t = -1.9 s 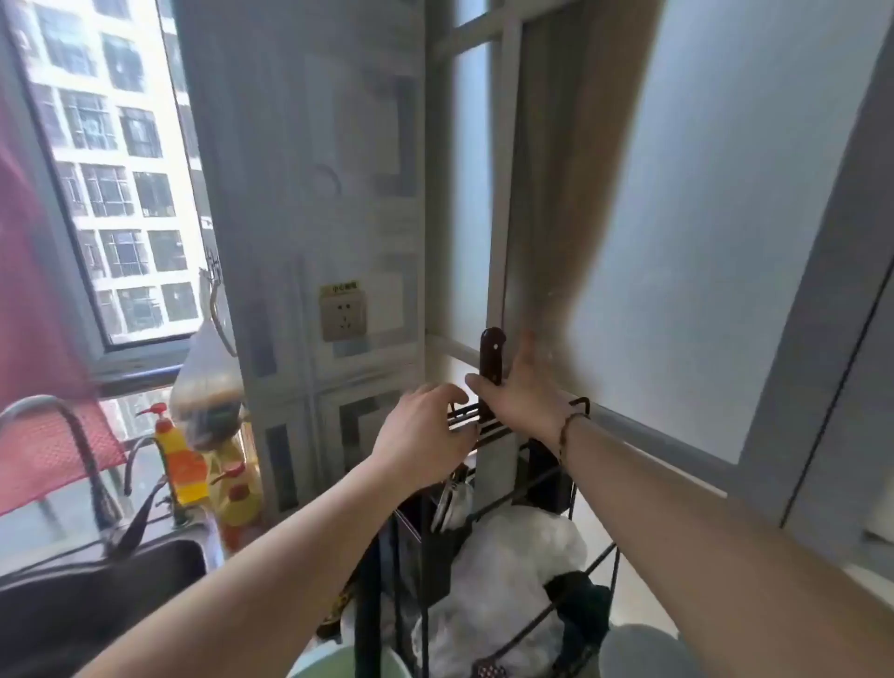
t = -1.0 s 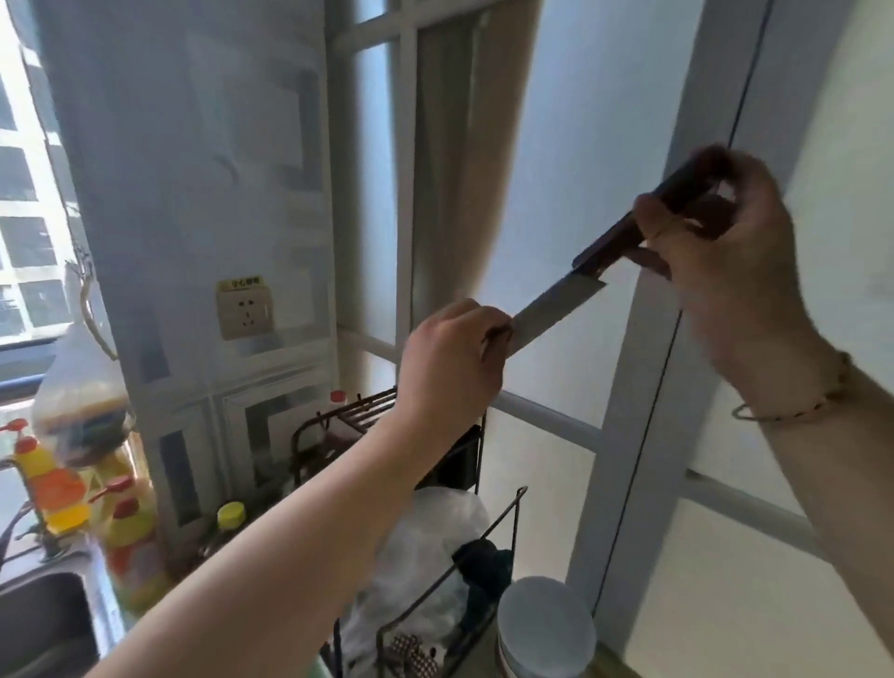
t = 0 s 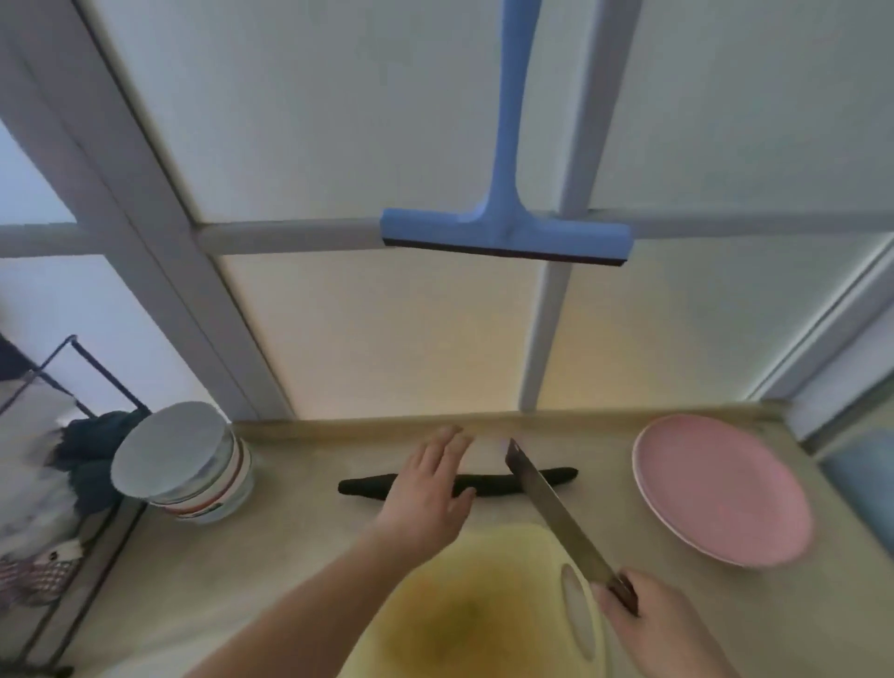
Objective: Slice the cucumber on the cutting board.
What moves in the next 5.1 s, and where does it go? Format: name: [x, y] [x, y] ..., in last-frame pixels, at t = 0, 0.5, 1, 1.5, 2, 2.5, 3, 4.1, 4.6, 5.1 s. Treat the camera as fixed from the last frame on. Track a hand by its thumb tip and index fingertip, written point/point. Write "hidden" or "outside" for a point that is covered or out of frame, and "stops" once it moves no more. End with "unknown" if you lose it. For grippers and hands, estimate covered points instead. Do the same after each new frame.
kitchen knife with dark brown handle: [563, 524] [589, 517] [565, 528] [584, 587] [581, 594] [560, 604] [550, 606] [554, 600] [556, 615] [551, 608]
long dark green cucumber: [458, 485] [444, 482] [366, 636] [368, 616] [404, 640] [406, 649] [394, 657] stops
left hand: [476, 483]/[470, 429] [461, 484]/[474, 458] [377, 658]/[384, 619] [456, 612]/[456, 599] [509, 646]/[499, 632] [515, 652]/[550, 594] outside/[535, 610] outside/[534, 617] [512, 672]/[534, 612] outside/[533, 611]
right hand: [584, 582]/[615, 616] [607, 579]/[626, 607] [582, 595]/[611, 632] [605, 640]/outside [609, 642]/outside [599, 650]/outside [592, 652]/outside [599, 638]/outside [605, 669]/outside [605, 653]/outside

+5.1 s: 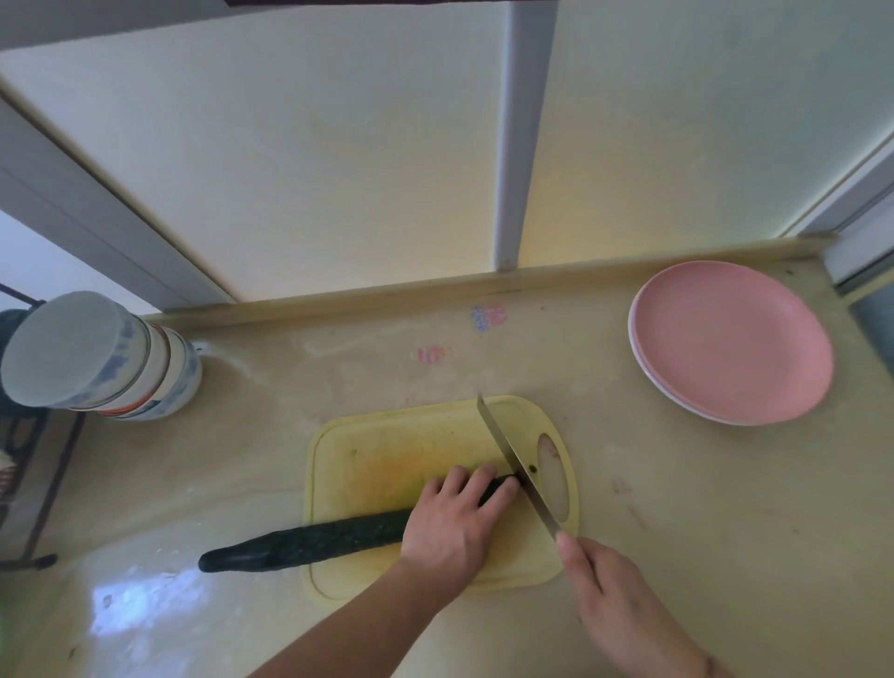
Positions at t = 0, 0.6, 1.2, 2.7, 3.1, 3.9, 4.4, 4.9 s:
left hand: [484, 538]/[505, 481] [482, 527]/[504, 478] [491, 520]/[506, 479] [490, 511]/[503, 486] [489, 511]/[502, 488] [495, 504]/[499, 493] [496, 502]/[498, 493] [494, 499]/[492, 497]
right hand: [573, 531]/[562, 568] [582, 560]/[598, 604] [568, 533]/[574, 583] [565, 547]/[583, 591] [565, 549]/[572, 591] [559, 548]/[580, 594] [553, 523]/[566, 574] [552, 542]/[568, 589]

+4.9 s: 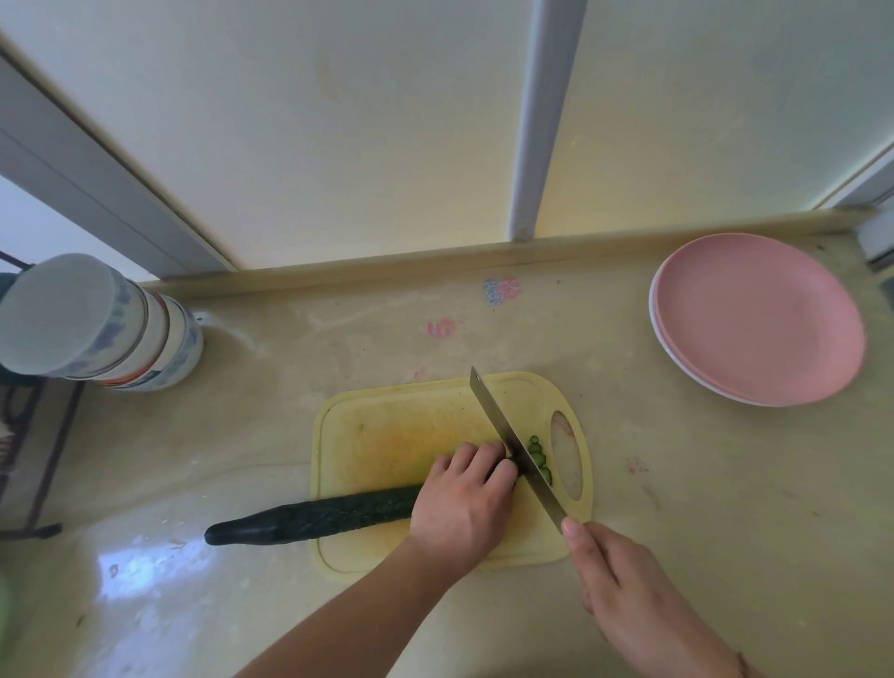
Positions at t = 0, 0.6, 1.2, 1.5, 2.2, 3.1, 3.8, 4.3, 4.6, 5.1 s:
kitchen knife with dark brown handle: [522, 454] [518, 450] [513, 452] [510, 447] [514, 461] [513, 456] [504, 449] [506, 455] [501, 449] [509, 450]
right hand: [571, 522]/[583, 569] [559, 504]/[577, 559] [559, 510]/[575, 562] [554, 503]/[570, 554] [569, 533]/[578, 575] [563, 522]/[581, 571] [546, 507]/[564, 560] [551, 522]/[572, 570] [542, 511]/[555, 561] [550, 512]/[569, 568]

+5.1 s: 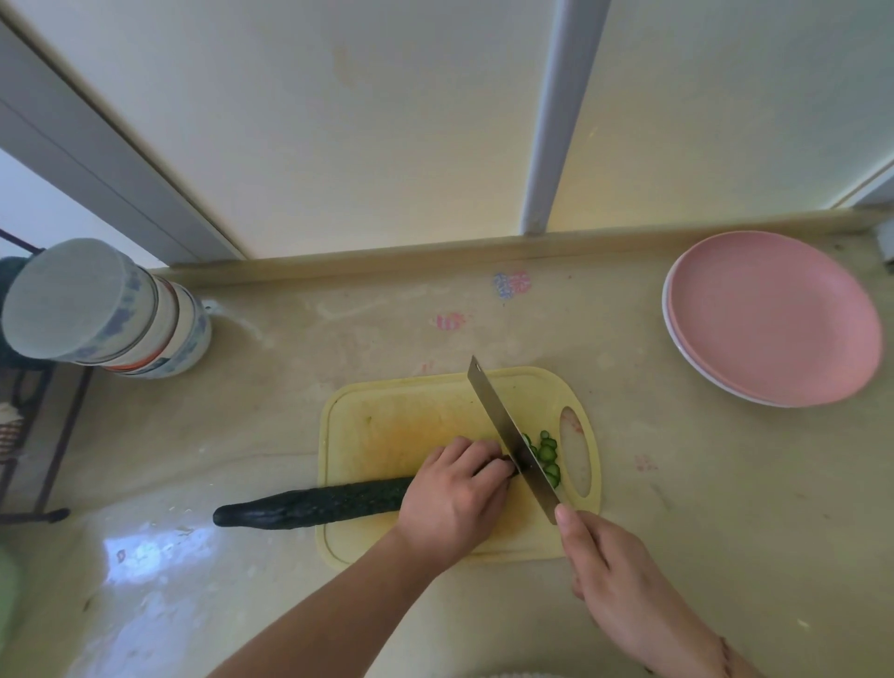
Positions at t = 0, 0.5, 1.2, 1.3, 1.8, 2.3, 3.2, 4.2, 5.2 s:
kitchen knife with dark brown handle: [520, 445] [508, 447] [508, 449] [506, 451] [500, 450] [516, 439] [528, 450] [651, 476] [549, 425]
long dark green cucumber: [365, 499] [363, 500] [361, 501] [362, 501] [361, 502] [369, 497] [369, 497] [366, 500] [405, 525]
bunch of round cucumber slices: hidden hidden hidden hidden hidden [531, 440] hidden [489, 410] [489, 410]
left hand: [505, 472]/[506, 468] [506, 472]/[508, 470] [502, 477]/[502, 471] [501, 477]/[501, 472] [502, 479]/[505, 474] [552, 540]/[561, 525] [505, 408]/[519, 399] [449, 507]/[460, 475] [490, 518]/[503, 480]
right hand: [561, 507]/[578, 563] [552, 506]/[564, 557] [556, 518]/[575, 565] [555, 518]/[571, 565] [543, 509]/[563, 557] [577, 507]/[595, 509] [587, 490]/[617, 485] [733, 476]/[712, 452] [622, 406]/[648, 424]

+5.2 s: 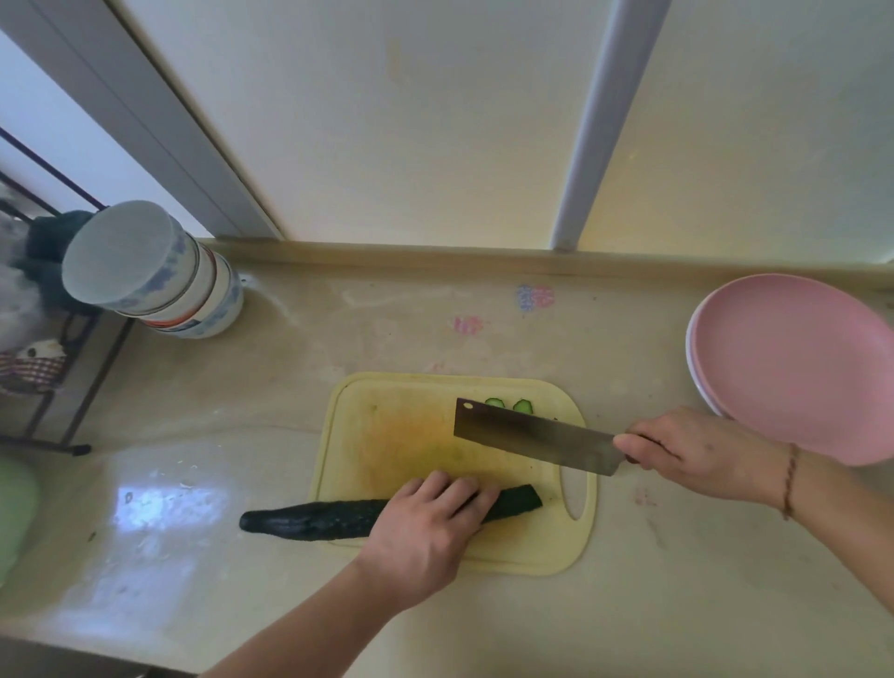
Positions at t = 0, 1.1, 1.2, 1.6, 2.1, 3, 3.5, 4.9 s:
kitchen knife with dark brown handle: [548, 440] [511, 484] [513, 488] [511, 490] [508, 487] stops
long dark green cucumber: [391, 516] [354, 522] stops
left hand: [477, 525]/[495, 489] [452, 527]/[491, 478] [455, 526]/[492, 479] [463, 524]/[491, 482] [469, 519]/[494, 484] [473, 511]/[491, 483] stops
right hand: [623, 432]/[652, 457] [561, 546]/[590, 595] [563, 559]/[587, 601] [569, 569]/[591, 612] [560, 543]/[589, 596] [552, 538]/[581, 593] [554, 551]/[588, 604] [551, 547]/[586, 600]

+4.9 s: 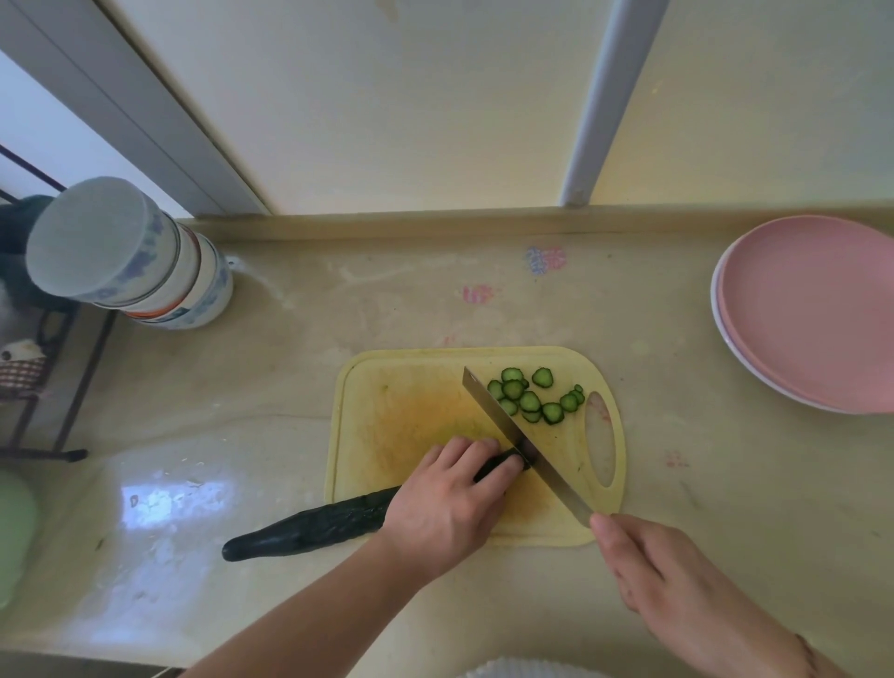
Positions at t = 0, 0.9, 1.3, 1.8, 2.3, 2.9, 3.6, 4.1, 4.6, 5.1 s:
right hand: [594, 520]/[631, 570] [583, 513]/[617, 566] [592, 524]/[631, 574] [575, 511]/[608, 565] [590, 522]/[628, 573] [588, 520]/[620, 577] [579, 517]/[614, 574] [570, 516]/[609, 567] [581, 510]/[619, 566] [578, 525]/[615, 577]

